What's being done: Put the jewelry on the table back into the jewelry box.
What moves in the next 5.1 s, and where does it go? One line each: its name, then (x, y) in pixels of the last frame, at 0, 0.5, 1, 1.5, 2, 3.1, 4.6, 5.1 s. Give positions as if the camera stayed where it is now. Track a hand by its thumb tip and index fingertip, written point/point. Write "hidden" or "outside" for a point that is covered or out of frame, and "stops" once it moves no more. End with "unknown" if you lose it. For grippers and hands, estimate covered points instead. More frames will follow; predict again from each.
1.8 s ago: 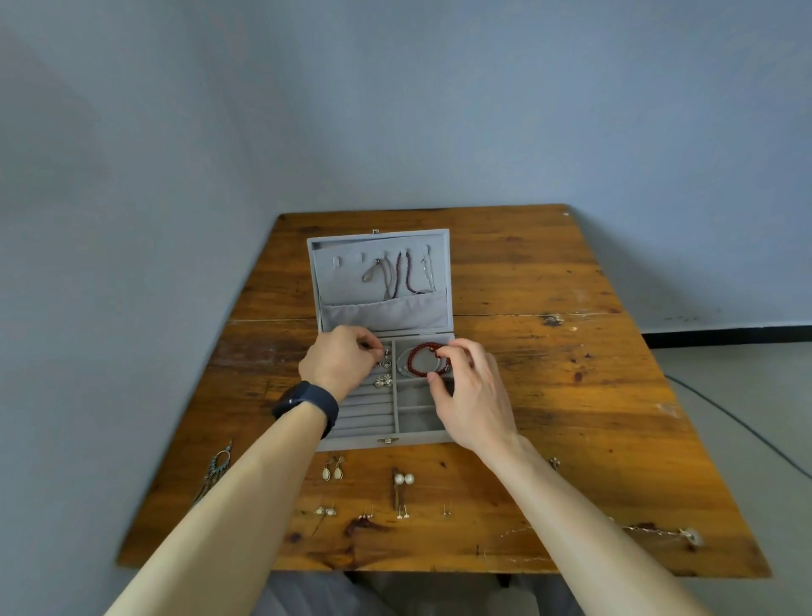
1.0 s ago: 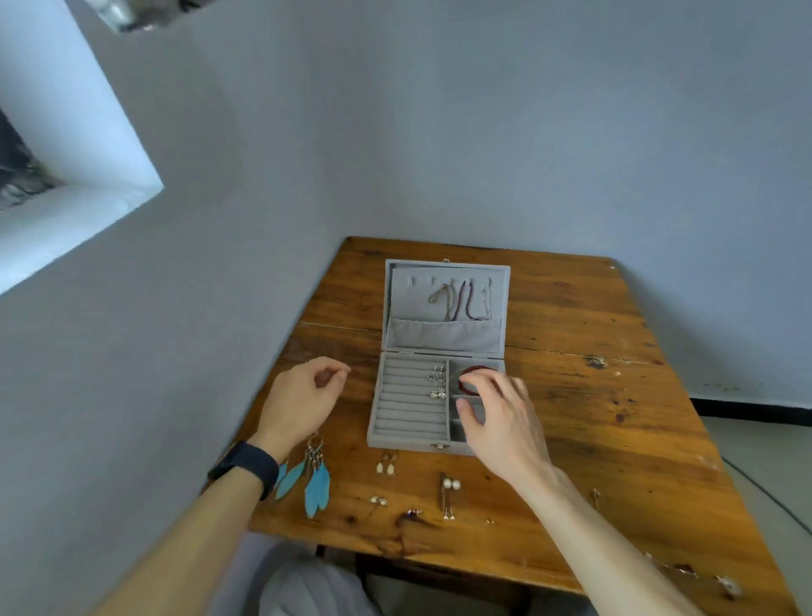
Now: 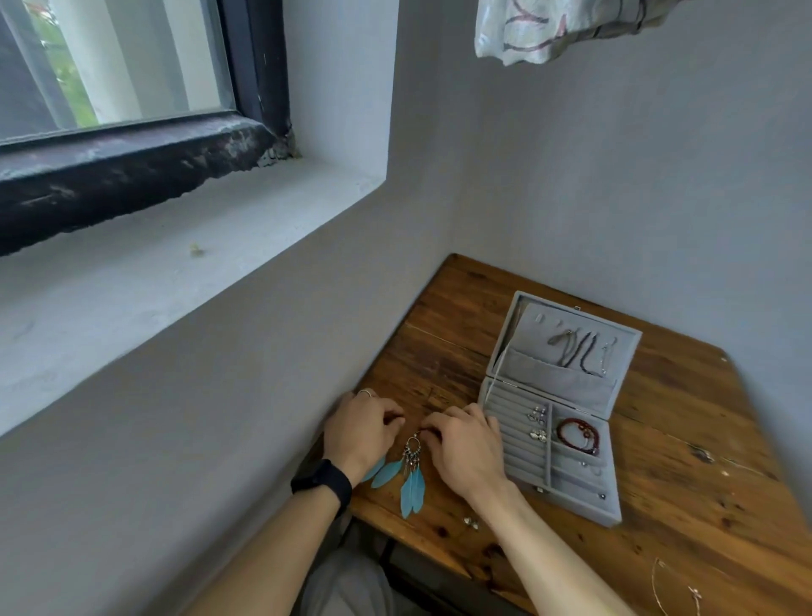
turquoise feather earring: (376, 467) (405, 449) (497, 469) (558, 484) (536, 455) (500, 366) (500, 372) (494, 376)
turquoise feather earring: (410, 478) (437, 452) (550, 482) (582, 483) (568, 458) (531, 342) (551, 347) (537, 343)
left hand: (404, 412)/(401, 406) (427, 403)/(423, 402) (517, 409)/(514, 413) (576, 423)/(572, 425) (564, 399)/(558, 399) (520, 332)/(510, 315) stops
right hand: (424, 423)/(420, 417) (457, 416)/(454, 418) (534, 407)/(524, 395) (578, 428)/(577, 404) (568, 396)/(565, 388) (539, 315)/(539, 315) (546, 361)/(552, 355) (536, 370)/(532, 356)

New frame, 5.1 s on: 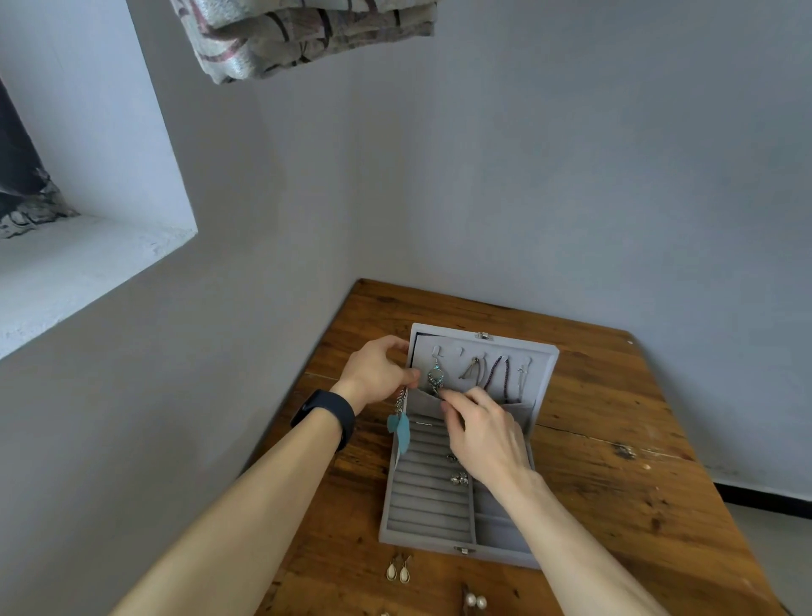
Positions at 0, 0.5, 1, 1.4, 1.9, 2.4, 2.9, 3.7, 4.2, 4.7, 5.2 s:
turquoise feather earring: (400, 424) (403, 423) (402, 413) (447, 426) (488, 447) (449, 437) (495, 474) (452, 388) (443, 397) (451, 406) (458, 382)
left hand: (420, 373)/(412, 347) (419, 374)/(413, 348) (412, 366)/(414, 367) (447, 372)/(449, 379) (478, 378)/(474, 383) (486, 379)/(477, 386) (472, 388)/(467, 392) (425, 354)/(405, 314) (418, 353)/(409, 321) (427, 375)/(414, 344) (428, 389)/(410, 345)
right hand: (445, 406)/(441, 389) (434, 416)/(440, 398) (439, 411)/(443, 385) (447, 387)/(437, 377) (483, 403)/(461, 399) (481, 403)/(467, 396) (479, 408)/(463, 402) (447, 347)/(435, 356) (440, 347)/(430, 361) (440, 383)/(439, 389) (464, 384)/(463, 375)

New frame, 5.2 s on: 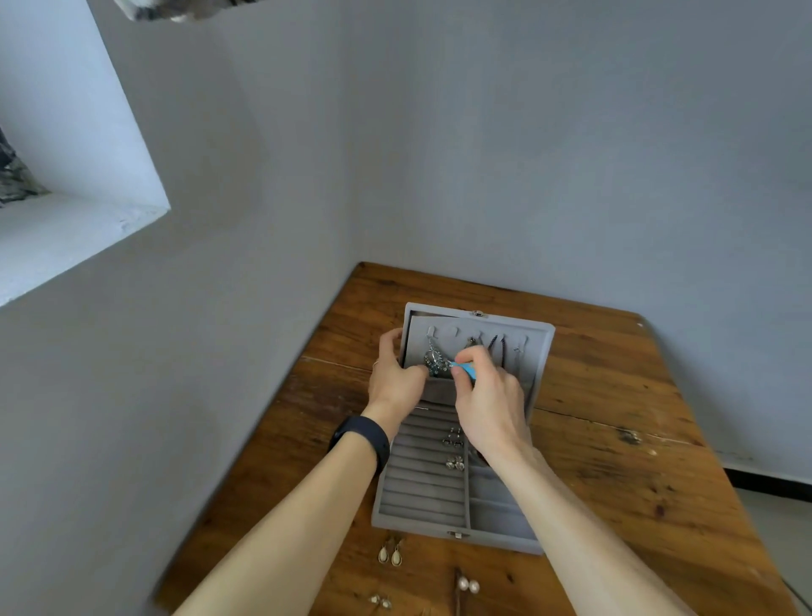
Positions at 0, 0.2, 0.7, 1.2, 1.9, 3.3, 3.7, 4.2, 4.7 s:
turquoise feather earring: (453, 365) (435, 360) (430, 365) (438, 365) (434, 357) stops
gold teardrop earring: (383, 554) (383, 554) (383, 554) (383, 554) (383, 554) hidden hidden (368, 508) (367, 480)
gold teardrop earring: (396, 556) (396, 556) (396, 556) (396, 556) (396, 556) (396, 556) (413, 537) (437, 510) (423, 443)
left hand: (423, 373)/(405, 327) (421, 374)/(406, 327) (422, 378)/(404, 330) (423, 378)/(404, 328) (419, 375)/(407, 325) (394, 541)/(404, 519) (361, 535)/(368, 532) (360, 490)/(372, 481) (360, 464)/(366, 458)
right hand: (459, 367)/(459, 358) (451, 368)/(448, 360) (444, 379)/(447, 376) (456, 393)/(456, 362) (452, 397)/(447, 370) (417, 564)/(414, 536) (407, 551)/(404, 526) (443, 511)/(436, 502) (428, 433)/(420, 430)

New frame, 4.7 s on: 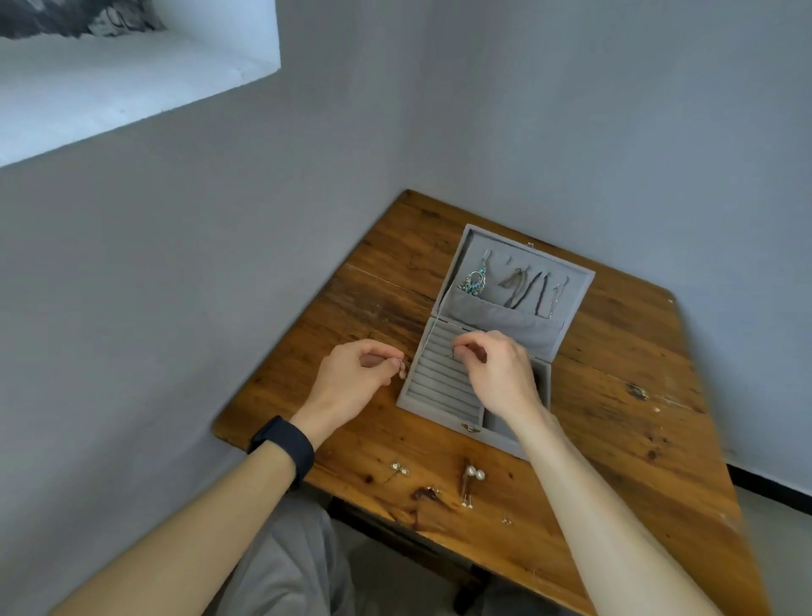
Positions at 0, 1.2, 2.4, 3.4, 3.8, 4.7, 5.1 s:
gold teardrop earring: (402, 372) (424, 356) (442, 337) stops
large pearl stud earring: (471, 471) (471, 471) (471, 471) (471, 471) (471, 471) (450, 385) (452, 357)
large pearl stud earring: (480, 475) (480, 475) (480, 475) (480, 475) (480, 475) (508, 439) (507, 416)
left hand: (399, 357)/(405, 353) (431, 342)/(433, 340) (439, 326)/(451, 330) (438, 400)/(448, 377) (482, 469)/(487, 446) (452, 384)/(452, 373) (453, 351)/(456, 347)
right hand: (461, 346)/(453, 343) (501, 340)/(500, 338) (536, 393)/(547, 380) (520, 452)/(524, 424) (491, 481)/(492, 455) (510, 445)/(509, 434) (507, 423)/(508, 409)

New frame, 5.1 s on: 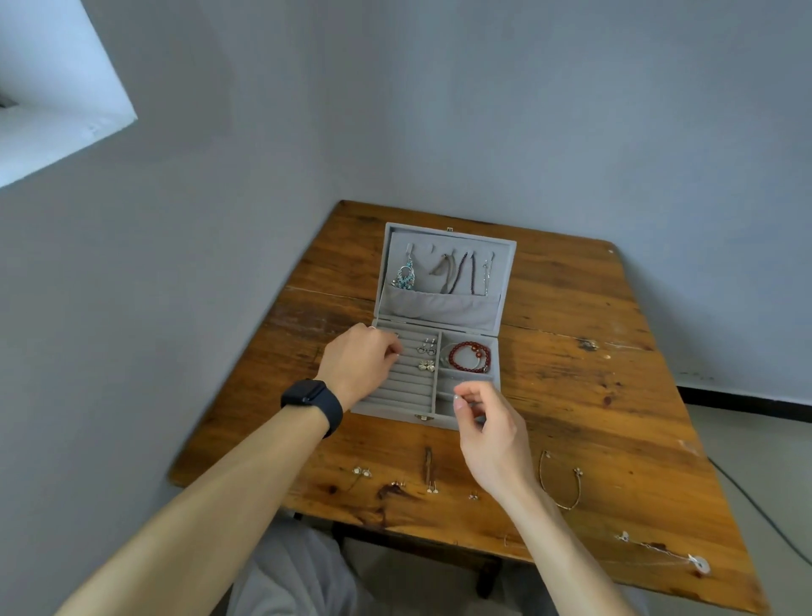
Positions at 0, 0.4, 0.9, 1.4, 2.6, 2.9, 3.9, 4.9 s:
large pearl stud earring: (457, 398) (442, 375) (399, 357) (402, 360) stops
small pearl stud earring: (358, 470) (358, 470) (358, 470) (358, 470) (358, 470) (359, 469) (376, 359) (371, 358)
small pearl stud earring: (367, 474) (367, 474) (367, 474) (367, 474) (367, 474) (365, 471) (452, 408) (411, 366)
left hand: (396, 347)/(400, 342) (396, 352)/(403, 346) (389, 353)/(390, 345) (391, 352)/(397, 344) (354, 473)/(361, 447) (355, 466)/(359, 455) (374, 355)/(379, 354) (364, 373)/(370, 352)
right hand: (457, 404)/(455, 390) (444, 379)/(444, 365) (404, 353)/(398, 348) (405, 359)/(410, 352) (380, 491)/(385, 469) (367, 479)/(368, 462) (453, 413)/(450, 405) (413, 369)/(408, 362)

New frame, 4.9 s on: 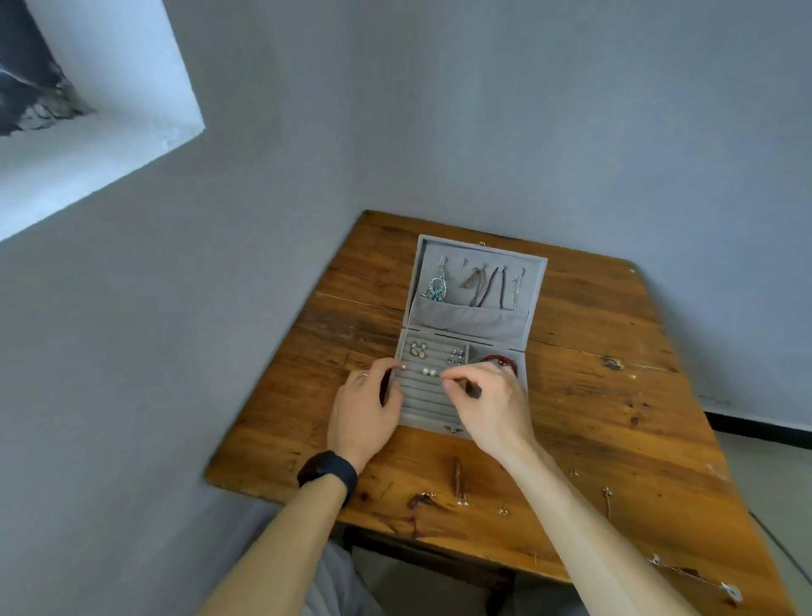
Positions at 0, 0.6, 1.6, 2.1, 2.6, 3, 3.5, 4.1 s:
small pearl stud earring: (443, 377) (411, 367) stops
tiny stud earring: (425, 493) (425, 493) (425, 493) (425, 493) (425, 493) (427, 490) (395, 467) (398, 387)
tiny stud earring: (431, 495) (431, 495) (431, 495) (431, 495) (431, 495) (431, 495) (430, 492) (468, 423)
left hand: (395, 381)/(401, 361) (393, 393)/(398, 375) (394, 389)/(398, 367) (394, 388)/(403, 354) (412, 490)/(420, 466) (426, 490)/(428, 480) (394, 464)/(397, 461) (401, 384)/(402, 388)
right hand: (446, 380)/(440, 372) (409, 365)/(407, 362) (410, 359)/(410, 353) (488, 443)/(486, 431) (458, 530)/(462, 510) (438, 505)/(440, 486) (438, 491)/(435, 486) (477, 427)/(470, 420)

